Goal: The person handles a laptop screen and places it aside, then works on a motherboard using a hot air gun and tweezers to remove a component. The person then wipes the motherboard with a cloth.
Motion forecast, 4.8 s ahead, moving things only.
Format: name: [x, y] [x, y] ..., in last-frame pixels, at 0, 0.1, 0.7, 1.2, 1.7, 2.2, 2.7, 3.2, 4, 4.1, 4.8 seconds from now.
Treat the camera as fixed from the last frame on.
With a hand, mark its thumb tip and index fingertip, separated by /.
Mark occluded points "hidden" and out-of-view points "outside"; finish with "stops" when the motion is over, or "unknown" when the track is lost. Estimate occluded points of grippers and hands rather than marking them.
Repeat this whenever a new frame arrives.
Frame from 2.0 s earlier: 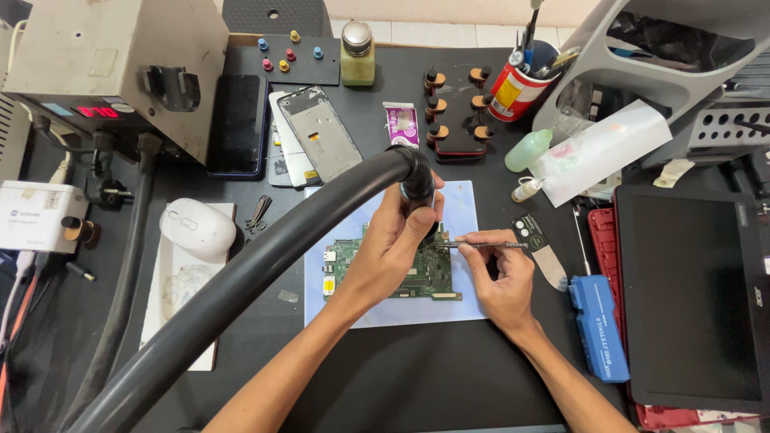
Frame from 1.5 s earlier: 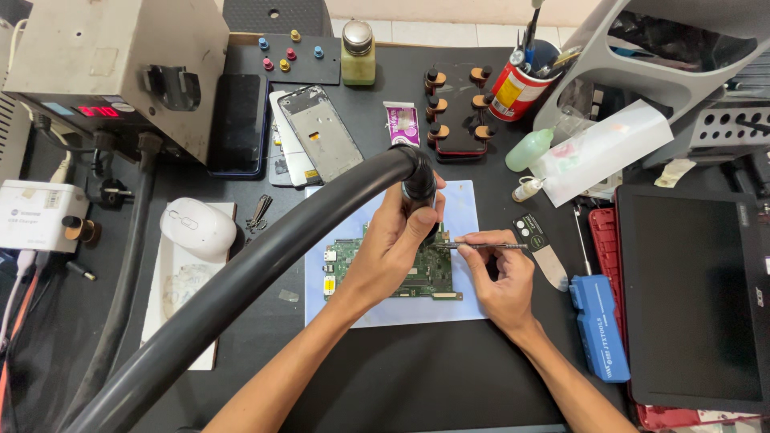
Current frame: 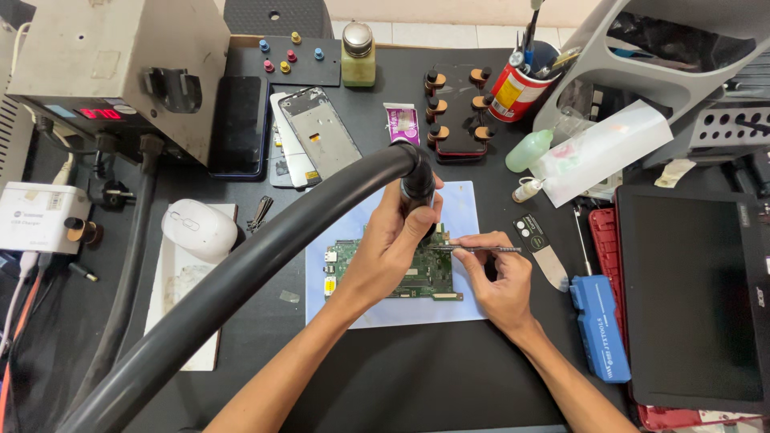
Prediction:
black hot air gun with hose: [417, 185] [418, 185] [419, 189] [419, 187] [400, 183] [404, 205] [409, 262] [363, 195] [160, 98] [158, 91] [173, 105]
metal tweezers: [481, 249] [481, 249] [489, 246] [489, 245] [510, 232] [492, 261] stops
left hand: [434, 209]/[438, 188] [435, 208]/[438, 188] [434, 212]/[438, 188] [434, 208]/[438, 191] [415, 200]/[418, 178] [425, 220]/[425, 194] [404, 292]/[441, 273] [259, 356]/[267, 311] [57, 409]/[59, 379] [60, 406]/[57, 378] [131, 357]/[105, 326]
right hand: [459, 253]/[462, 243] [459, 253]/[462, 244] [463, 249]/[468, 239] [464, 249]/[471, 239] [489, 240]/[494, 225] [483, 267]/[495, 235] [462, 322]/[423, 331] [346, 279]/[339, 265] [175, 186]/[182, 173] [176, 185]/[183, 174] [223, 215]/[226, 196]

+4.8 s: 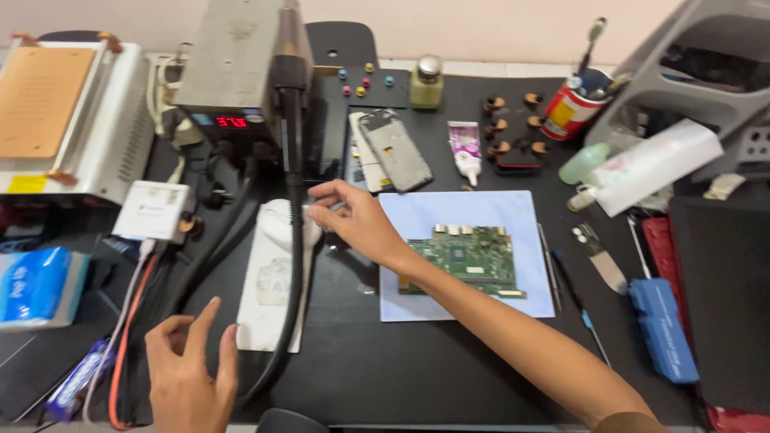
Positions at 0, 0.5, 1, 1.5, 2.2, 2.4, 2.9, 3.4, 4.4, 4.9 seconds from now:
green laptop motherboard: [462, 261] [462, 261] [462, 261] [455, 259] [451, 242] [455, 244] [446, 256] [469, 257] stops
small stained white cloth: [723, 186] [723, 186] [723, 186] [723, 186] [723, 186] [723, 186] [723, 186] [723, 186] [753, 216] outside
left hand: [234, 333]/[216, 304] [422, 299]/[424, 266] [433, 295]/[408, 221] [417, 296]/[411, 237] [404, 270]/[373, 226] [405, 274]/[374, 228] [404, 296]/[389, 242] [525, 313]/[524, 284] [717, 182]/[726, 178] [764, 235]/[736, 239]
right hand: [312, 213]/[311, 199] [474, 276]/[468, 266] [586, 255]/[582, 241] [662, 239]/[655, 222] [676, 241]/[668, 218] [678, 242]/[671, 219] outside [766, 376]/outside [702, 400]/[713, 393] [737, 330]/[739, 309]

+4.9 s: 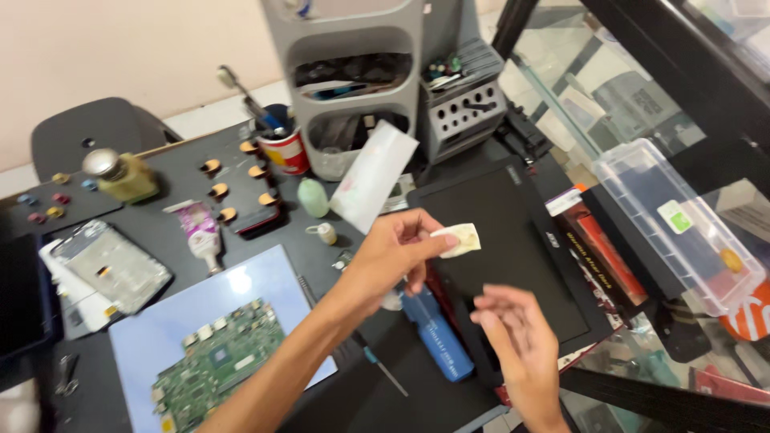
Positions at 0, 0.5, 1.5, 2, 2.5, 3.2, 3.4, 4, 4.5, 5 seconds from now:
small stained white cloth: [457, 239] [337, 293] [324, 290] [396, 231] [354, 260] [307, 322] stops
pale green squeeze bottle: [313, 197] [313, 197] [313, 197] [313, 197] [275, 210] [220, 359] [226, 360] [238, 358] stops
left hand: [451, 239]/[441, 246] [324, 302]/[327, 312] [304, 309]/[309, 313] [314, 215]/[303, 189] [290, 223]/[266, 203] [221, 382]/[206, 347] [225, 385]/[210, 348] [233, 388]/[219, 353] [230, 386]/[219, 354] [226, 385]/[216, 354]
right hand: [488, 319]/[489, 294] [343, 286]/[338, 283] [325, 290]/[327, 292] [397, 231]/[391, 227] [356, 262]/[353, 247] [308, 327]/[303, 319] [311, 332]/[301, 319] [309, 340]/[301, 320] stops

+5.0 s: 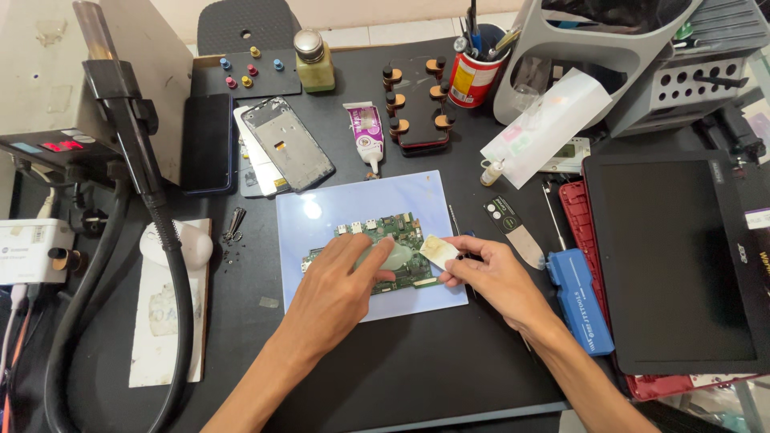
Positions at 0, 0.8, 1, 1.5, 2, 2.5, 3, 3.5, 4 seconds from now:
small stained white cloth: [438, 251] [439, 246] [447, 243] [457, 239] [439, 247] [386, 245] [388, 243] stops
pale green squeeze bottle: [390, 255] [369, 238] [393, 208] [470, 138] [465, 152] stops
left hand: [383, 274]/[388, 242] [385, 254]/[374, 220] [407, 223]/[389, 191] [475, 151]/[468, 122] [402, 178]/[396, 142] [333, 260]/[330, 236] [357, 270]/[350, 245] [353, 267]/[348, 242] [371, 279]/[351, 235]
right hand: [449, 264]/[437, 244] [454, 256]/[439, 244] [464, 249]/[449, 240] [475, 241]/[461, 239] [450, 251]/[438, 239] [385, 276]/[384, 239] [386, 289]/[387, 238] [386, 283]/[388, 240] [384, 290]/[388, 236]

